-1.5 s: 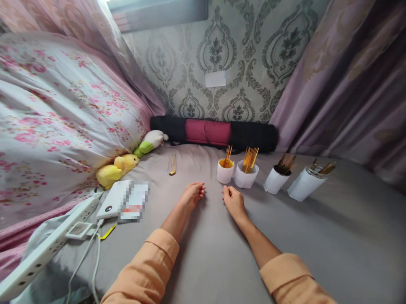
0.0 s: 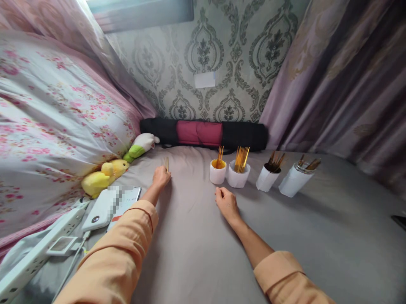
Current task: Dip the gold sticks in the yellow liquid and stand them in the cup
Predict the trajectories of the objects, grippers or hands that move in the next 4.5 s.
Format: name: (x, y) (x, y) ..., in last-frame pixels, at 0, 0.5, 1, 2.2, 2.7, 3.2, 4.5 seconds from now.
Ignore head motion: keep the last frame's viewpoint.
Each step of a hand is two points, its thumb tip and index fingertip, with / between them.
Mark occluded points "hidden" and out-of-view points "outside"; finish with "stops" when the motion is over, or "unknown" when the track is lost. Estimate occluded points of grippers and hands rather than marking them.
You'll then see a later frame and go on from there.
thin gold stick: hidden hidden hidden hidden hidden (168, 164) (178, 172)
left hand: (169, 172)/(167, 172) (167, 175)/(167, 173) (166, 175)/(168, 174) (167, 175)/(168, 175) (167, 174)/(168, 175) (171, 171)/(170, 171) (185, 180)/(186, 177)

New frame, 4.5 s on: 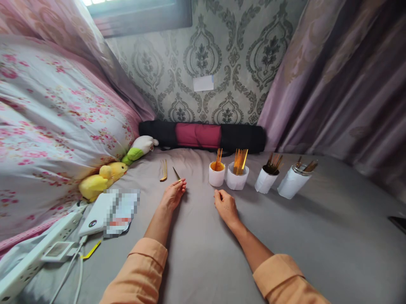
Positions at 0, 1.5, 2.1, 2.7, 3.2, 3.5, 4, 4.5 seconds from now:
thin gold stick: (177, 175) (199, 184) (200, 177) (209, 176) (215, 183) (215, 186) (215, 190) (216, 190)
left hand: (184, 183)/(184, 180) (208, 197)/(210, 194) (206, 199)/(209, 195) (205, 202)/(210, 197) (206, 203)/(211, 198) (206, 203)/(211, 199) stops
right hand: (217, 191)/(214, 199) (216, 191)/(213, 198) (215, 192)/(213, 195) stops

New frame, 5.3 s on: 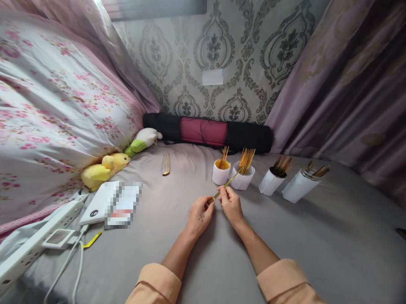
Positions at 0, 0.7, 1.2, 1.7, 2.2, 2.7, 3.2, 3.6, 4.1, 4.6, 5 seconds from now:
thin gold stick: (226, 185) (226, 184) (225, 183) (224, 187) (225, 185) (226, 187) (227, 187) (227, 186) (234, 171) (242, 150) (234, 152)
right hand: (222, 189)/(218, 191) (223, 188)/(219, 191) (222, 188)/(219, 192) (222, 188)/(219, 193) (226, 183)/(223, 186) (235, 172)/(231, 174) (243, 165)/(239, 168) (244, 164)/(241, 168) (256, 146)/(253, 152) (260, 131)/(256, 135) (246, 136)/(242, 140)

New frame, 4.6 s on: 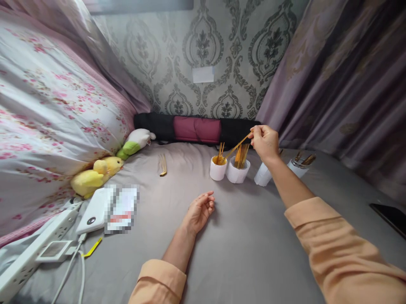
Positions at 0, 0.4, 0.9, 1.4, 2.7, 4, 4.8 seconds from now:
thin gold stick: (238, 145) (231, 148) (227, 154) (226, 155) (224, 153) hidden hidden
right hand: (254, 126)/(250, 130) (241, 131)/(237, 135) (233, 138)/(229, 142) (230, 142)/(227, 146) (228, 145)/(224, 148) (231, 159)/(228, 163) (220, 181)/(217, 186)

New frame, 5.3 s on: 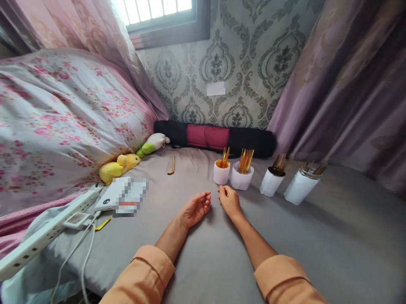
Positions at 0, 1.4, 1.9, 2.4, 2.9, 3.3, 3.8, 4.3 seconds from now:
left hand: (207, 195)/(210, 193) (194, 181)/(192, 181) (185, 180)/(186, 178) (173, 174)/(175, 173) stops

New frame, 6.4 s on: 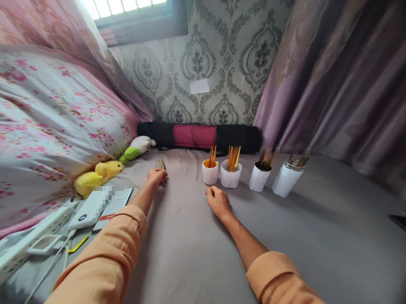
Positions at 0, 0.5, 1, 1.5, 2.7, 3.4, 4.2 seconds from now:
thin gold stick: hidden (168, 170) (173, 174) (181, 178) (189, 177) (197, 172) (205, 182)

